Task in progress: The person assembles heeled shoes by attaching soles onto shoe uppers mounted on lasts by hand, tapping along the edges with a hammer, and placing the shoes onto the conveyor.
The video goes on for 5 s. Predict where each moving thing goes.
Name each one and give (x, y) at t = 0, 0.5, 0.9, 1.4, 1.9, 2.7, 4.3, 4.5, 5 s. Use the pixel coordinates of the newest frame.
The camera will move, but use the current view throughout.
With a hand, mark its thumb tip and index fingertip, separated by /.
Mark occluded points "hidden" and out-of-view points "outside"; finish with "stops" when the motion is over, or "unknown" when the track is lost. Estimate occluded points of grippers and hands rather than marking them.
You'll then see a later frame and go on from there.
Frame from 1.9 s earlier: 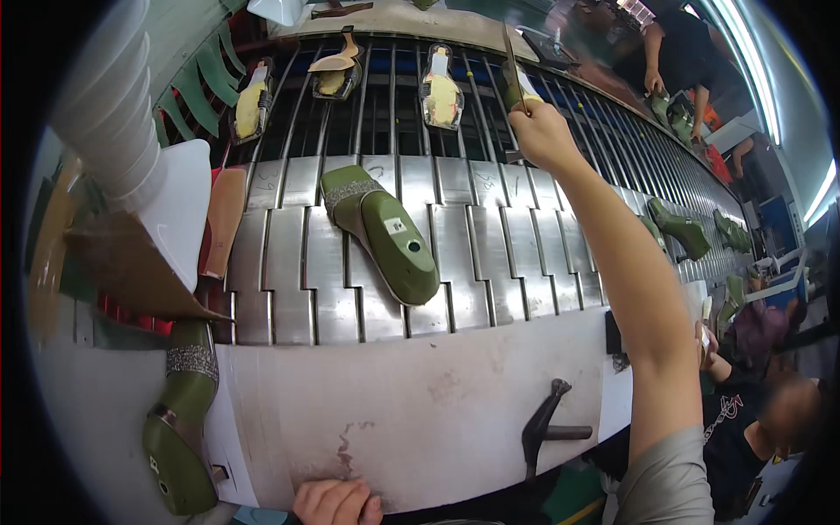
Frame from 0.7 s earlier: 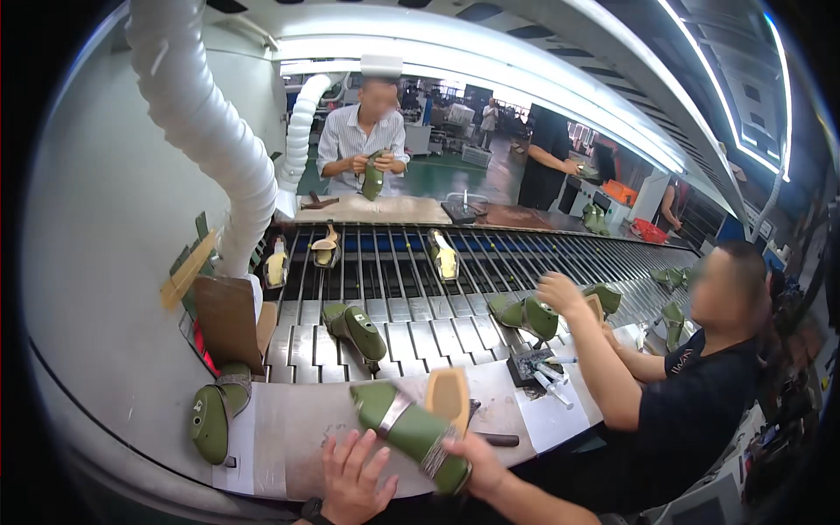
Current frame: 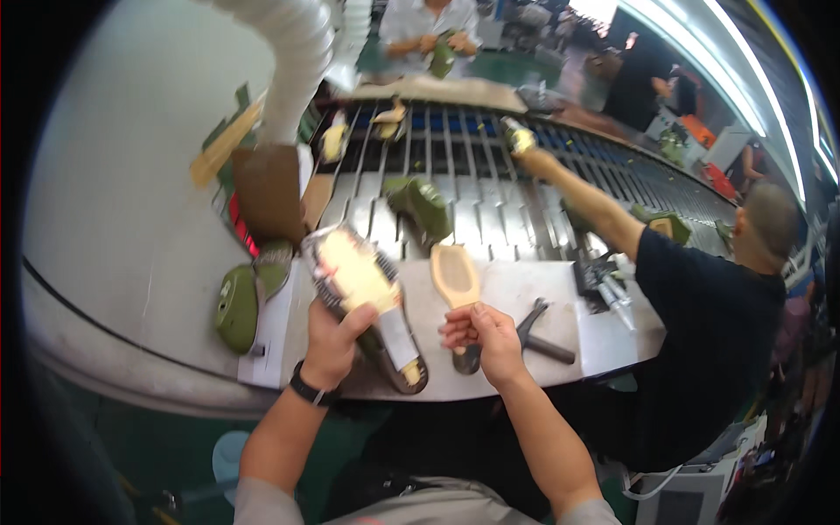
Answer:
heeled shoe on green last: (367, 299) (377, 312) (361, 313) (401, 319) (416, 326) (402, 336) (368, 339) (372, 342) (372, 300)
tan shoe sole: (457, 289) (455, 293) (476, 341) (508, 388) (443, 386) (419, 386) (432, 377) (432, 378) (409, 370)
left hand: (372, 306)/(375, 282) (376, 338)/(382, 292) (327, 285)/(345, 264) (378, 271)/(387, 236) (428, 339)/(437, 294) (406, 399)/(423, 320) (343, 322)/(417, 305) (385, 363)/(415, 304) (372, 309)/(377, 261)
right hand: (466, 305)/(452, 316) (445, 335)/(455, 331) (496, 409)/(502, 394) (505, 410)/(495, 404) (451, 403)/(426, 411) (439, 414)/(416, 414) (443, 393)/(417, 402) (445, 385)/(416, 398) (408, 395)/(396, 397)

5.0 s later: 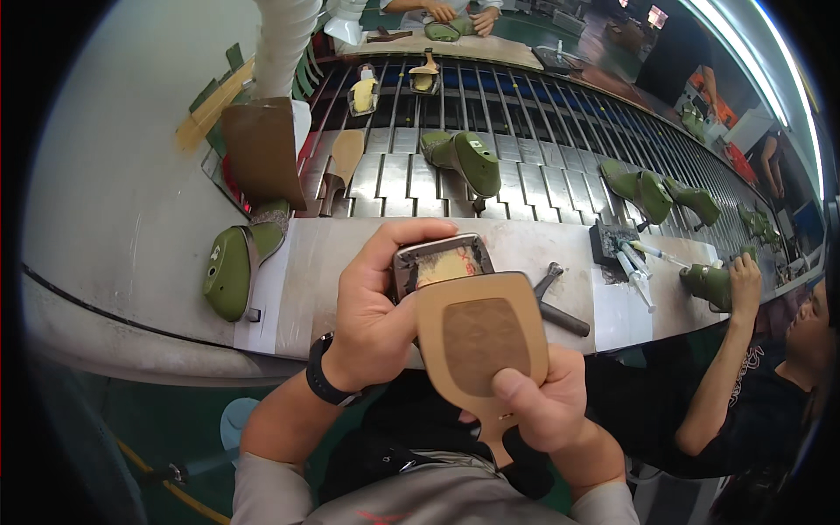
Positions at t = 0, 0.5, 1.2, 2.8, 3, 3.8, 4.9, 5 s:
heeled shoe on green last: (440, 269) (426, 326) (414, 330) (419, 270) (409, 300) (354, 329) (329, 296) (332, 296)
tan shoe sole: (483, 352) (451, 373) (437, 373) (454, 299) (418, 343) (340, 373) (302, 316) (304, 315)
left hand: (439, 281)/(445, 223) (435, 402)/(457, 293) (421, 386)/(446, 301) (396, 273)/(444, 222) (357, 305)/(413, 267) (330, 317)/(310, 301) (284, 249)/(269, 239) (282, 249)/(267, 238)
right hand: (484, 381)/(465, 381) (464, 392)/(462, 416) (451, 395)/(452, 416) (498, 300)/(452, 308) (451, 362)/(423, 368) (336, 400)/(355, 395) (336, 344)/(355, 348) (336, 341)/(352, 346)

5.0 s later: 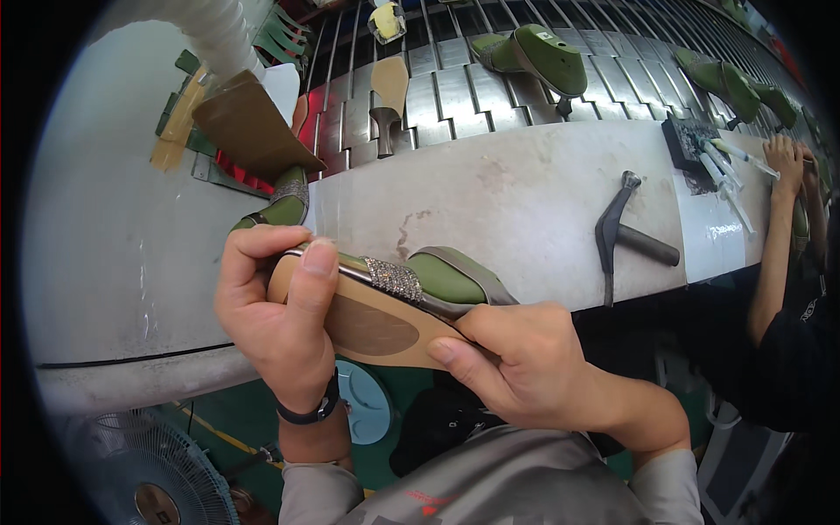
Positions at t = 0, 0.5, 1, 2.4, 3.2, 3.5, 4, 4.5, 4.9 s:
heeled shoe on green last: (417, 286) (488, 326) (458, 268) (396, 266) (439, 250) (438, 251) (434, 254) (439, 252) (443, 253)
tan shoe sole: (383, 325) (507, 370) (467, 307) (406, 317) (467, 264) (467, 268) (461, 266) (462, 256) (470, 266)
left hand: (323, 242)/(298, 233) (381, 349)/(413, 222) (324, 193)/(409, 201) (316, 220)/(435, 219) (421, 137)/(445, 155) (421, 137)/(445, 154) (416, 134)/(439, 155) (422, 133)/(431, 164) (425, 152)/(428, 153)
right hand: (436, 345)/(458, 342) (478, 365)/(490, 246) (563, 340)/(571, 291) (434, 286)/(404, 256) (426, 199)/(451, 191) (412, 211)/(439, 197) (432, 232)/(479, 239) (451, 261)/(488, 252) (430, 227)/(476, 216)

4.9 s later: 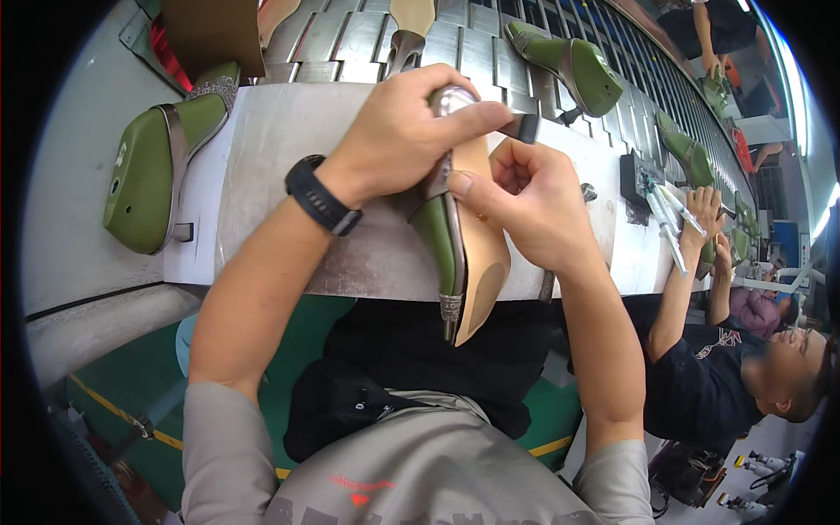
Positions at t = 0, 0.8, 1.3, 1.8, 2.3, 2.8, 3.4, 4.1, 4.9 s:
heeled shoe on green last: (450, 220) (460, 245) (460, 243) (446, 249) (448, 247) (449, 253) (479, 227) (511, 230) (508, 224)
tan shoe sole: (482, 243) (477, 277) (463, 283) (456, 289) (454, 290) (445, 292) (513, 243) (539, 221) (541, 207)
black cobbler's hammer: (549, 282) (549, 282) (549, 282) (549, 282) (549, 282) (549, 282) (556, 234) (572, 284) (587, 274)
left hand: (486, 105)/(466, 105) (446, 326)/(425, 241) (449, 316)/(442, 242) (438, 309)/(433, 203) (430, 295)/(429, 193) (423, 287)/(443, 196) (475, 261)/(479, 179) (498, 262)/(554, 168) (487, 268)/(546, 177)
right hand: (451, 187)/(488, 189) (496, 274)/(506, 190) (504, 252)/(504, 188) (495, 264)/(488, 199) (480, 264)/(496, 218) (467, 276)/(478, 203) (561, 254)/(562, 217) (566, 258)/(554, 239) (571, 264)/(576, 232)

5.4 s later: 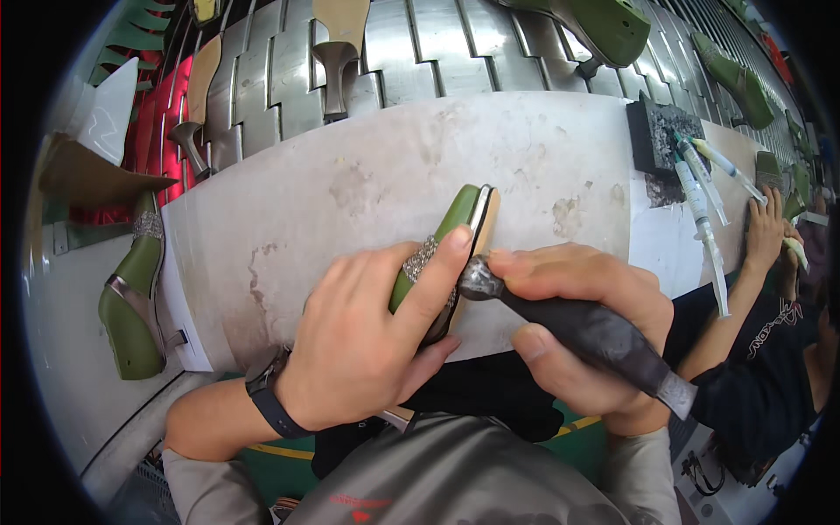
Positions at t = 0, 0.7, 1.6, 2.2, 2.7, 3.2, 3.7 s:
heeled shoe on green last: (427, 276) (432, 289) (392, 312) (403, 307) (425, 280) (263, 451) (297, 453)
tan shoe sole: (483, 236) (472, 268) (426, 341) (428, 342) (464, 266) (310, 458) (448, 513)
black cobbler's hammer: (577, 331) (617, 201) (469, 437) (426, 452) (603, 240) (575, 318) hidden
left hand: (432, 336)/(461, 223) (433, 329)/(453, 214) (399, 327)/(390, 229) (391, 319)/(395, 247) (449, 315)/(421, 223) (380, 461)/(195, 390) (480, 463)/outside
right hand: (517, 324)/(523, 270) (544, 179)/(532, 160) (445, 384)/(453, 367) (394, 417)/(382, 393) (541, 188)/(535, 170) (530, 268)/(525, 242) outside

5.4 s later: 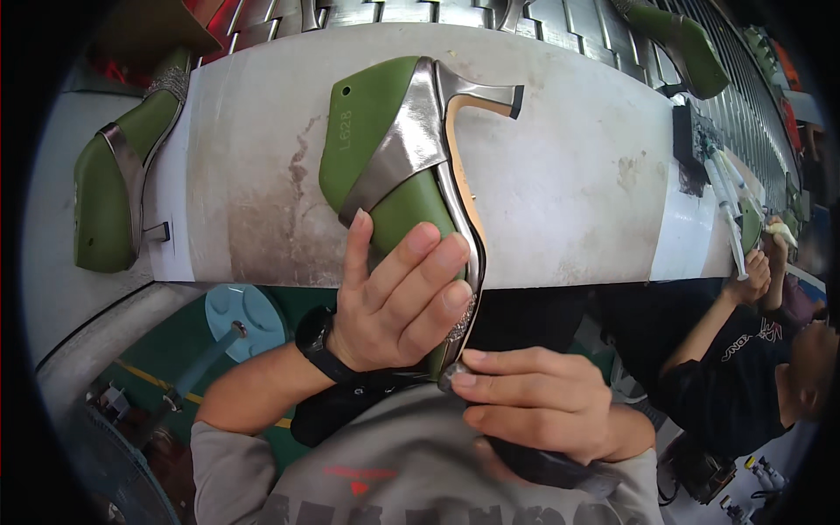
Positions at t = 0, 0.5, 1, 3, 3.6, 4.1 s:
heeled shoe on green last: (400, 190) (408, 193) (406, 194) (382, 184) (370, 179) (313, 121)
tan shoe sole: (470, 210) (464, 209) (470, 207) (449, 194) (445, 186) (260, 185)
black cobbler's hammer: (532, 453) (565, 366) (591, 314) (645, 396) (533, 412) (593, 185)
left hand: (465, 300)/(462, 283) (446, 305)/(460, 288) (454, 323)/(470, 305) (457, 286)/(441, 264) (435, 274)/(444, 248) (113, 249)/(176, 140)
right hand: (475, 412)/(477, 404) (519, 370)/(536, 321) (535, 330)/(544, 278) (628, 390)/(605, 361) (505, 397)/(502, 365) (562, 241)/(504, 178)

